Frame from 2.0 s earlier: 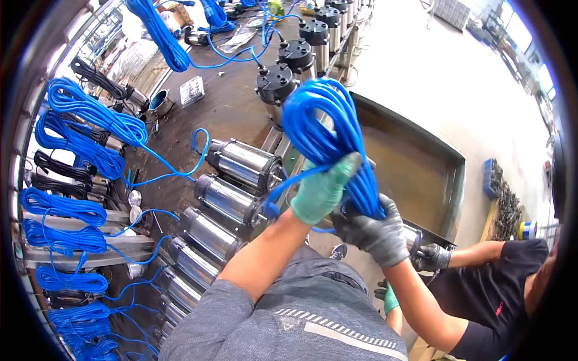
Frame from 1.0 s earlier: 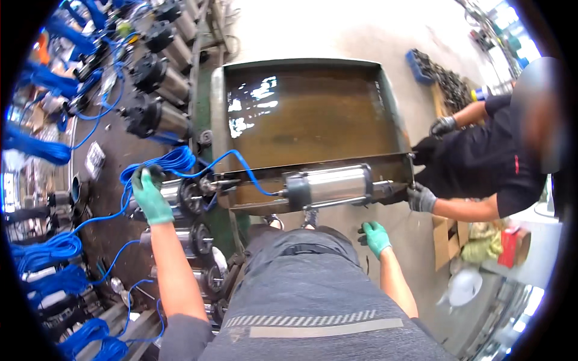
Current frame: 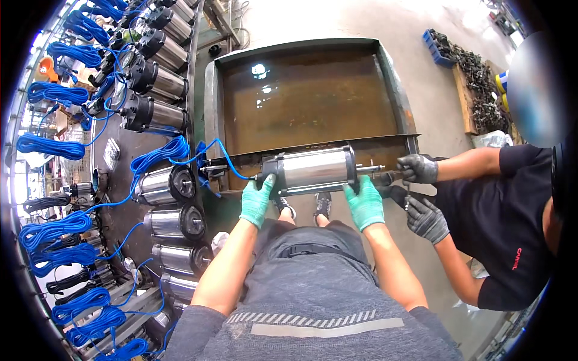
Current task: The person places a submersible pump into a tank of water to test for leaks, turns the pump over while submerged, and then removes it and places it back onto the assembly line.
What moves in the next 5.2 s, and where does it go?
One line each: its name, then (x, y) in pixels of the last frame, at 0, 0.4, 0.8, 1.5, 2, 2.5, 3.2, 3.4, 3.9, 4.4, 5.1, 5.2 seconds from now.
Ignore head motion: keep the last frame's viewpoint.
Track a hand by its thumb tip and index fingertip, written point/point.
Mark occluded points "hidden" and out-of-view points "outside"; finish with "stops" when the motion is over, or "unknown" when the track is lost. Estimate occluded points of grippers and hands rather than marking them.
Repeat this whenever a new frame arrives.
steel submersible pump with black end caps: (310, 171) (309, 171) (309, 172) (311, 172) (310, 172) (309, 172) (311, 173) (310, 175) (292, 175) (285, 176) (289, 176) (290, 176)
metal tube air fitting: (214, 169) (214, 169) (214, 169) (214, 169) (214, 169) (214, 169) (214, 169) (214, 169) (214, 169) (219, 170) (234, 194) (237, 193)
left hand: (273, 176)/(269, 176) (268, 178)/(267, 177) (277, 178)/(274, 174) (279, 178)/(275, 177) (279, 179)/(275, 177) (279, 179)/(276, 177) (261, 171)/(269, 179) (257, 170)/(264, 178) (240, 156)/(248, 174) (217, 166)/(212, 163) (229, 194)/(234, 190) (233, 194)/(238, 191)
right hand: (346, 187)/(356, 180) (351, 184)/(353, 175) (348, 189)/(352, 176) (351, 187)/(355, 177) (350, 188)/(356, 175) (348, 187)/(359, 175) (351, 172)/(362, 174) (356, 164)/(363, 173) (325, 135)/(334, 133) (316, 151)/(324, 146) (321, 148)/(326, 147) (321, 148)/(327, 148)

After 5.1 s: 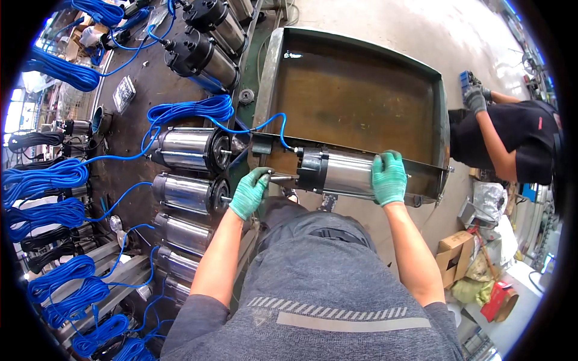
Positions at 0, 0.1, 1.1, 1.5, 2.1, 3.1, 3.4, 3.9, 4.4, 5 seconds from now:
left hand: (270, 175)/(274, 172) (274, 175)/(277, 173) (279, 189)/(280, 172) (279, 186)/(280, 168) (281, 183)/(282, 165) (280, 184)/(283, 169) (284, 190)/(282, 176) stops

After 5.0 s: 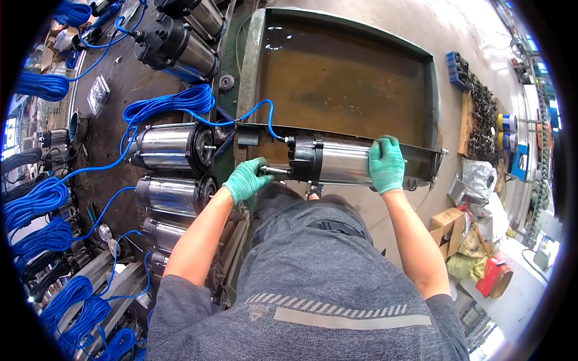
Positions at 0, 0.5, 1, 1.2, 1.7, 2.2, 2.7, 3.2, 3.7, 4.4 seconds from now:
metal tube air fitting: (275, 170) (275, 171) (276, 171) (268, 171) (259, 166) (257, 165) (255, 163) (254, 163) (250, 162) (248, 164)
left hand: (273, 179)/(268, 169) (269, 176)/(267, 163) (269, 170)/(267, 167) (260, 179)/(256, 169) (252, 165)/(256, 160) (249, 166)/(253, 156) (250, 166)/(244, 164) (251, 162)/(250, 154) (242, 170)/(246, 164) (247, 171)/(252, 164)
right hand: (377, 144)/(379, 143) (377, 144)/(379, 143) (377, 144)/(379, 144) (370, 145)/(374, 146) (358, 141)/(362, 143) (359, 140)/(361, 139) stops

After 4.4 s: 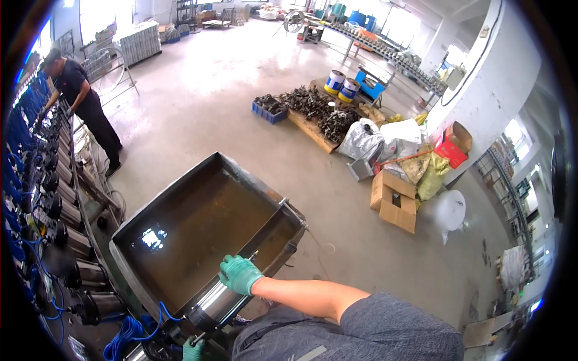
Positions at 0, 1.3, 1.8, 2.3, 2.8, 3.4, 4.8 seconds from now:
steel submersible pump with black end caps: (215, 303) (226, 299) (226, 299) (226, 299) (231, 300) (232, 300) (225, 299)
metal socket wrench: (294, 214) (299, 217) (216, 300) outside (197, 355) (189, 351) (279, 240)
left hand: (203, 343)/(203, 337) (188, 341)/(176, 336) (210, 302)/(185, 297) (172, 349)/(181, 349) (191, 338)/(197, 341) (196, 338)/(201, 343) (231, 297)/(211, 285)
right hand: (223, 272)/(227, 268) (305, 222)/(304, 228) (244, 314)/(236, 304) (236, 291)/(229, 282) (238, 278)/(231, 270) (240, 279)/(231, 271) (293, 250)/(294, 254)

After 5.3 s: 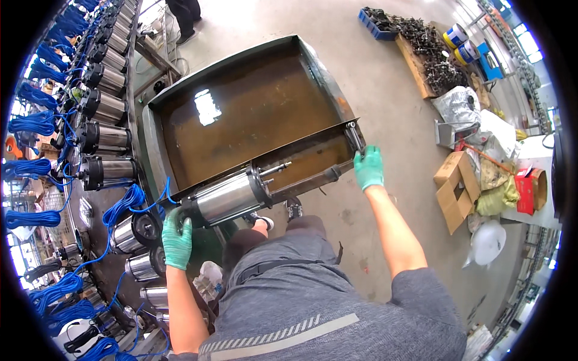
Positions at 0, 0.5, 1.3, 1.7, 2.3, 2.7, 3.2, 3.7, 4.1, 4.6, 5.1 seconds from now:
steel submersible pump with black end caps: (226, 199) (226, 199) (228, 201) (220, 197) (184, 177) (204, 138) (229, 140) (233, 142) (232, 149) stops
metal tube air fitting: (181, 230) (181, 230) (179, 228) (172, 221) (132, 204) (154, 161) (187, 157) (196, 157) stops
metal lifting hook: hidden (343, 180) (289, 178) (271, 167) (255, 131) (253, 107) (269, 111) (275, 121) (276, 130) stops
left hand: (187, 221)/(182, 208) (158, 205)/(156, 191) (168, 214)/(158, 214) (164, 210)/(167, 221) (126, 202)/(131, 216) (155, 158)/(162, 169) (186, 155)/(190, 164) (187, 165)/(187, 167) (188, 176)/(188, 174) (190, 176)/(189, 175) (185, 174)/(186, 175)
right hand: (359, 151)/(365, 151) (348, 187)/(349, 181) (307, 167)/(306, 176) (287, 135)/(279, 147) (284, 74)/(275, 94) (261, 71)/(258, 83) (269, 89)/(266, 97) (275, 114)/(278, 115) (282, 120)/(287, 125) (286, 121)/(290, 127) (282, 118)/(287, 126)

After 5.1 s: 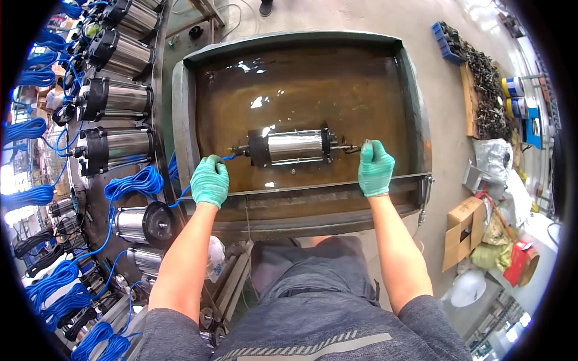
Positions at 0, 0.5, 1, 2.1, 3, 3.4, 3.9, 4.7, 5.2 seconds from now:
steel submersible pump with black end caps: (289, 147) (288, 147) (288, 147) (288, 149) (287, 148) (288, 147) (273, 149) (289, 146) (288, 149)
metal lifting hook: (354, 150) (354, 151) (353, 151) (373, 156) (343, 146) (367, 133) (384, 125) (355, 156) (348, 152)
right hand: (365, 141)/(365, 149) (365, 141)/(365, 150) (365, 140)/(365, 150) (387, 153)/(384, 142) (367, 154)/(362, 145) (398, 151)/(391, 139) (400, 146)/(400, 134) (362, 153)/(359, 153) (363, 145)/(353, 143)

